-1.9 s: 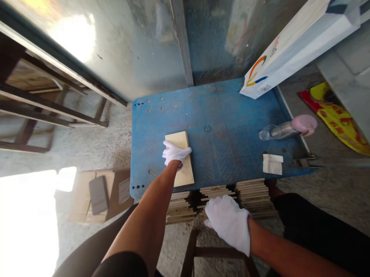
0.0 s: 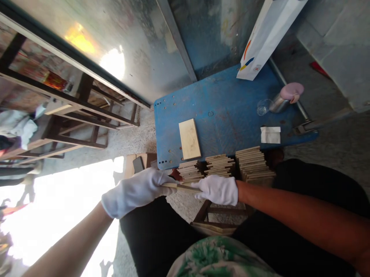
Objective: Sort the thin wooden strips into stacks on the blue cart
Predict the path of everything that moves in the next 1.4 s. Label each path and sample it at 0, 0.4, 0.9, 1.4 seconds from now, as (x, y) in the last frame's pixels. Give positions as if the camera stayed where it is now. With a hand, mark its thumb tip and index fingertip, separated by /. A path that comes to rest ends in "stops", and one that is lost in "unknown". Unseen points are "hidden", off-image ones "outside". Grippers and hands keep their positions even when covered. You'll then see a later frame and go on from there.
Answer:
thin pale wooden strip: (180, 186) (195, 191) hidden hidden
left hand: (175, 191)/(178, 187) (189, 196)/(189, 197) unknown
right hand: (197, 198)/(196, 192) (200, 172)/(205, 166) (199, 167)/(205, 162) (201, 166)/(208, 162)

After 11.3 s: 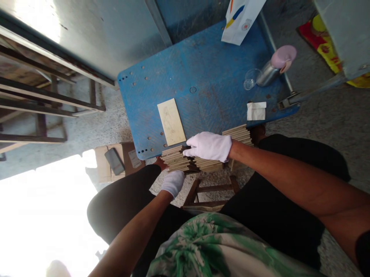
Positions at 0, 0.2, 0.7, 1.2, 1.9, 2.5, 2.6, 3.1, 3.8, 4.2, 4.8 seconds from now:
right hand: (184, 154)/(193, 152) (184, 149)/(194, 148) (187, 155)/(193, 152) (187, 154)/(193, 151) (186, 156)/(192, 153) (187, 157)/(192, 153) (187, 158)/(192, 154) (185, 154)/(192, 152) (186, 155)/(192, 153) (189, 139)/(193, 138) (188, 134)/(189, 131)

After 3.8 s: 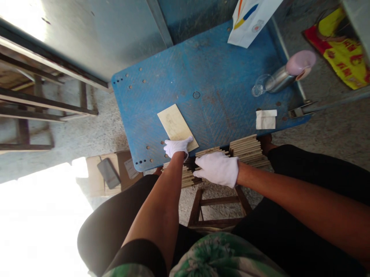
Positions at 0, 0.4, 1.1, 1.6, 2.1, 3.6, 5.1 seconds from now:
thin pale wooden strip: (178, 130) (178, 130) (172, 130) (172, 129) (170, 131) outside (154, 222)
left hand: (191, 138)/(170, 142) (189, 138)/(174, 141) (182, 144)/(177, 139) (183, 135)/(182, 134) (183, 135)/(186, 136) (199, 232)/(199, 217) (147, 192)/(149, 180)
right hand: (194, 173)/(200, 169) (196, 153)/(200, 150) (193, 145)/(193, 141) (193, 139)/(194, 136) (196, 125)/(197, 128) (209, 232)/(211, 211) (181, 198)/(183, 195)

